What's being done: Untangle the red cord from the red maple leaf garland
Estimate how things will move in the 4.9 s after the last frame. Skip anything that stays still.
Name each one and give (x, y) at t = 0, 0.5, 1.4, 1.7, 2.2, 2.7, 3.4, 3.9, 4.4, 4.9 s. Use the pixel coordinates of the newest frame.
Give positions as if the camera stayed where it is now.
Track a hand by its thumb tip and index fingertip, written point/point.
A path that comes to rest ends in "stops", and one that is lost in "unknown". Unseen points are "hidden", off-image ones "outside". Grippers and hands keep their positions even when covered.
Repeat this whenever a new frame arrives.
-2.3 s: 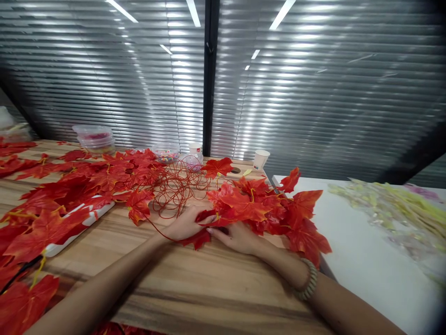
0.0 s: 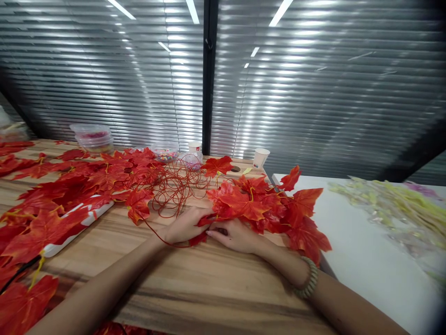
left hand: (212, 223)/(215, 229) (212, 224)/(217, 229) (215, 208)/(217, 214) (215, 209)/(217, 212) (215, 209)/(212, 214) (217, 208)/(217, 212) (217, 210)/(216, 215) (218, 209)/(218, 213) (218, 211)/(217, 216) (219, 211)/(219, 216)
right hand: (211, 234)/(204, 237) (210, 234)/(205, 236) (215, 221)/(209, 219) (216, 218)/(210, 218) (220, 215)/(214, 215) (216, 220)/(209, 219) (217, 220)/(209, 219) (216, 220)/(209, 219) (214, 223)/(209, 223) (215, 223)/(210, 226)

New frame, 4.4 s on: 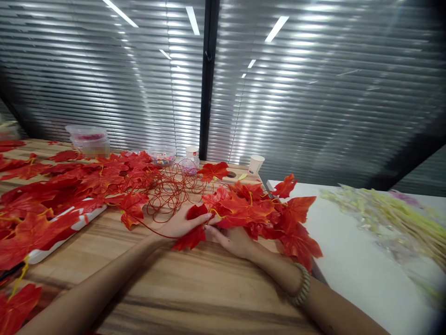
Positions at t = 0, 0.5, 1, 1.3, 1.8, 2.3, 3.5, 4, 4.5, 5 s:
right hand: (209, 228)/(204, 229) (210, 228)/(205, 232) (209, 230)/(207, 236) (209, 230)/(206, 236) (209, 231)/(206, 237) (208, 234)/(203, 234) (206, 237)/(201, 236) (207, 235)/(203, 235) (210, 229)/(206, 231) (210, 229)/(207, 230)

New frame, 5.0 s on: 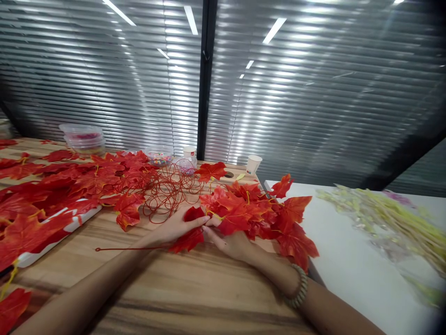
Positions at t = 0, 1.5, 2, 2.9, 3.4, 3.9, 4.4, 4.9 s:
left hand: (210, 219)/(211, 220) (207, 213)/(209, 210) (209, 217)/(212, 217) (206, 226)/(211, 227) (204, 226)/(212, 227) (205, 227)/(213, 225) (210, 226)/(213, 226) (209, 220)/(208, 218)
right hand: (207, 230)/(204, 231) (208, 228)/(204, 221) (208, 229)/(203, 226) (206, 234)/(201, 232) (206, 233)/(201, 232) (206, 234)/(200, 234) (207, 233)/(200, 231) (207, 232)/(198, 225)

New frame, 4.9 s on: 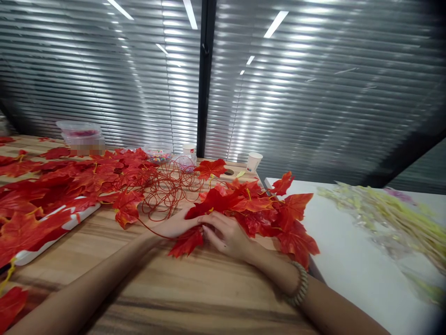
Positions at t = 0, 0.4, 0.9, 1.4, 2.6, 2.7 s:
left hand: (208, 217)/(208, 216) (208, 214)/(211, 213) (210, 218)/(213, 208) (209, 218)/(212, 208) (203, 208)/(202, 205) (203, 206)/(200, 203)
right hand: (207, 230)/(197, 223) (206, 228)/(197, 217) (210, 222)/(203, 216) (209, 222)/(209, 220) (212, 218)/(216, 216) (212, 219)/(215, 217)

